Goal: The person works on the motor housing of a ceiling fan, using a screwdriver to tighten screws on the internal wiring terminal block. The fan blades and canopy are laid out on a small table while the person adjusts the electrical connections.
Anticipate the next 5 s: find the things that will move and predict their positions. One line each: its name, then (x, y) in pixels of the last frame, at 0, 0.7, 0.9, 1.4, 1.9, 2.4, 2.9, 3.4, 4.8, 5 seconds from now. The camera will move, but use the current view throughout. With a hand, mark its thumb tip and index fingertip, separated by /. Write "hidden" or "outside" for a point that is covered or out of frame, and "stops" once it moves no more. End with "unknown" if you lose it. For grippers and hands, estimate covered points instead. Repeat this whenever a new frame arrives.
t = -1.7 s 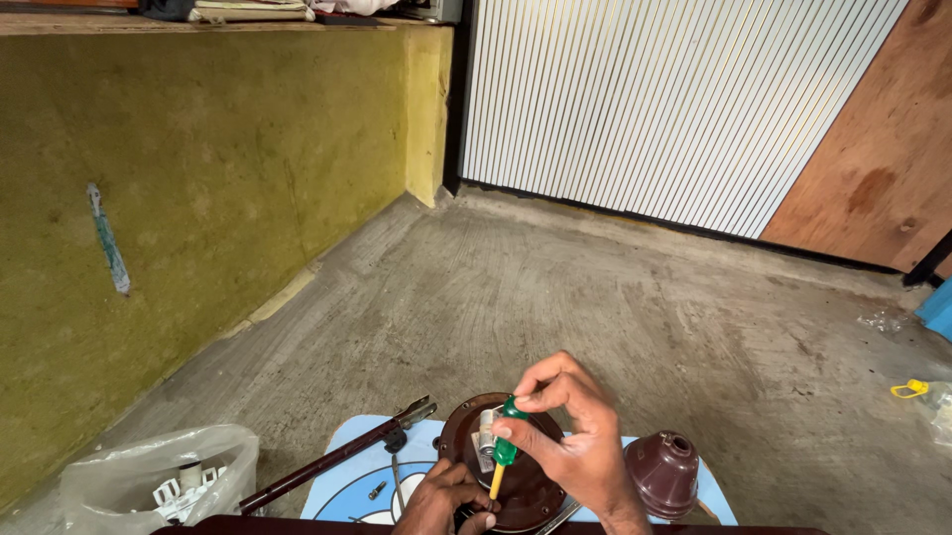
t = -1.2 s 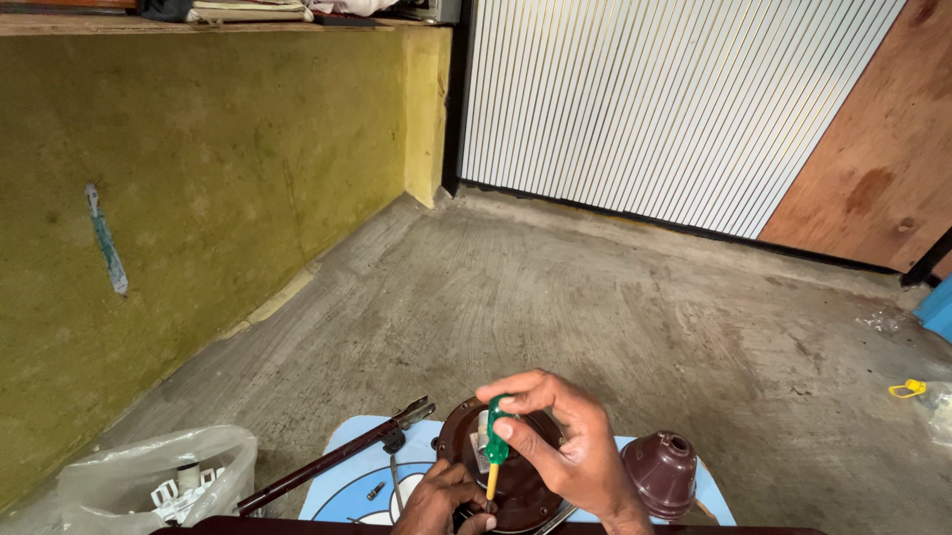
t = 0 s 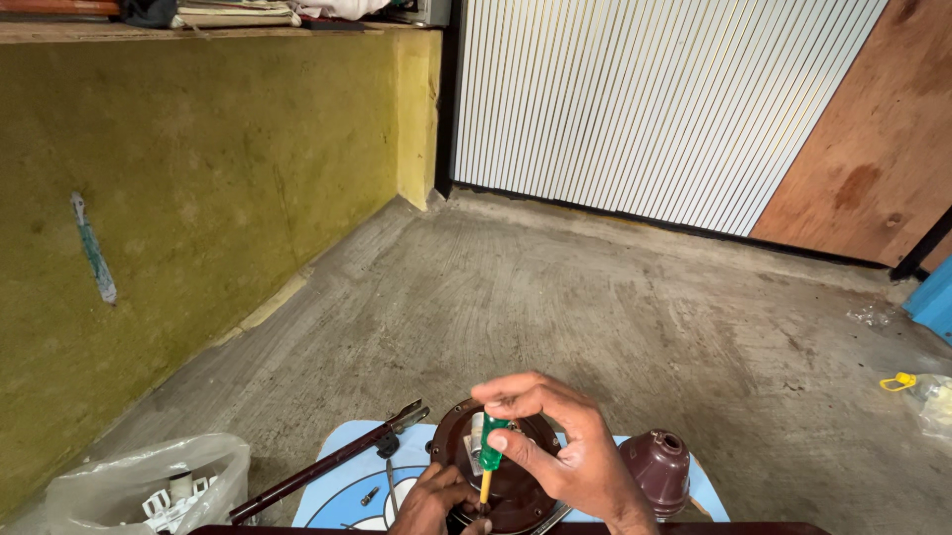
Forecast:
green-handled screwdriver with yellow shaft: (491, 455) (493, 452) (497, 450) (496, 457) (490, 463) (488, 463) (484, 461) (483, 463) (490, 473) (496, 475)
right hand: (495, 435)/(502, 423) (496, 432)/(509, 411) (491, 424)/(515, 407) (490, 434)/(519, 418) (500, 442)/(506, 431) (474, 442)/(510, 426) (488, 438)/(503, 427) (470, 449)/(505, 430) (474, 433)/(505, 423) (496, 448)/(497, 449)

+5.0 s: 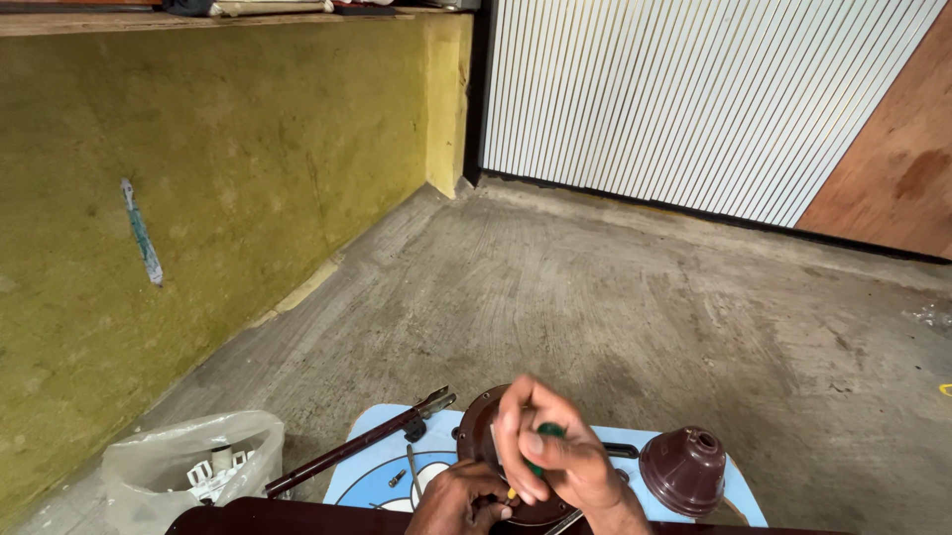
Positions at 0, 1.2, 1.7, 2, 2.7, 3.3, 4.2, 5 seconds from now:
green-handled screwdriver with yellow shaft: (533, 462) (527, 465) (565, 437) (572, 438) (578, 431) stops
small dark screw: (396, 479) (396, 479) (396, 479) hidden hidden (395, 476) (455, 442) (464, 448)
left hand: (507, 515)/(508, 498) (508, 517)/(506, 503) (504, 512)/(499, 482) (459, 467)/(463, 429) (387, 447)/(392, 431) (392, 488)/(389, 471) (454, 448)/(459, 427) (467, 461)/(464, 434)
right hand: (533, 436)/(533, 437) (548, 389)/(527, 432) (591, 351)/(584, 393) (589, 350)/(585, 396) (521, 417)/(526, 403) (520, 417)/(525, 410) (522, 418)/(521, 406) (521, 417)/(520, 404)

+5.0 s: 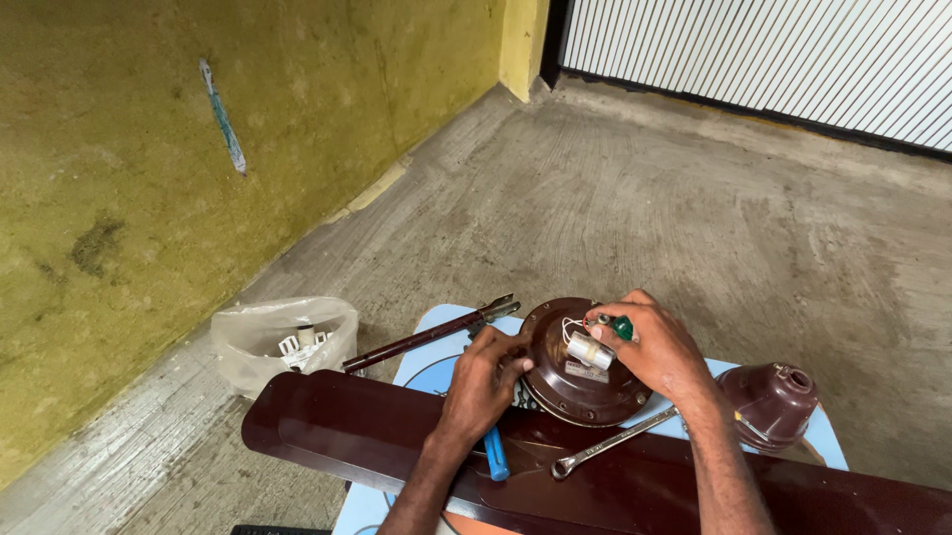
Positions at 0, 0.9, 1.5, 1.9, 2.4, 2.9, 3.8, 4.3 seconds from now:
green-handled screwdriver with yellow shaft: (650, 351) (650, 352) (648, 352) (680, 349) (612, 334) (580, 339) (564, 340) (561, 340)
small dark screw: (530, 354) (530, 360) (534, 373) (539, 383) (547, 392) stops
left hand: (528, 368)/(527, 342) (530, 366)/(524, 360) (522, 374)/(533, 367) (542, 392)/(541, 375) (549, 407)/(550, 389) (547, 406)/(547, 391) (545, 403)/(548, 399) (541, 402)/(544, 397)
right hand: (589, 332)/(588, 319) (589, 334)/(588, 318) (593, 329)/(595, 301) (691, 271)/(684, 284) (672, 282)/(645, 283) (619, 300)/(578, 270) (575, 313)/(564, 277) (556, 319)/(574, 297)

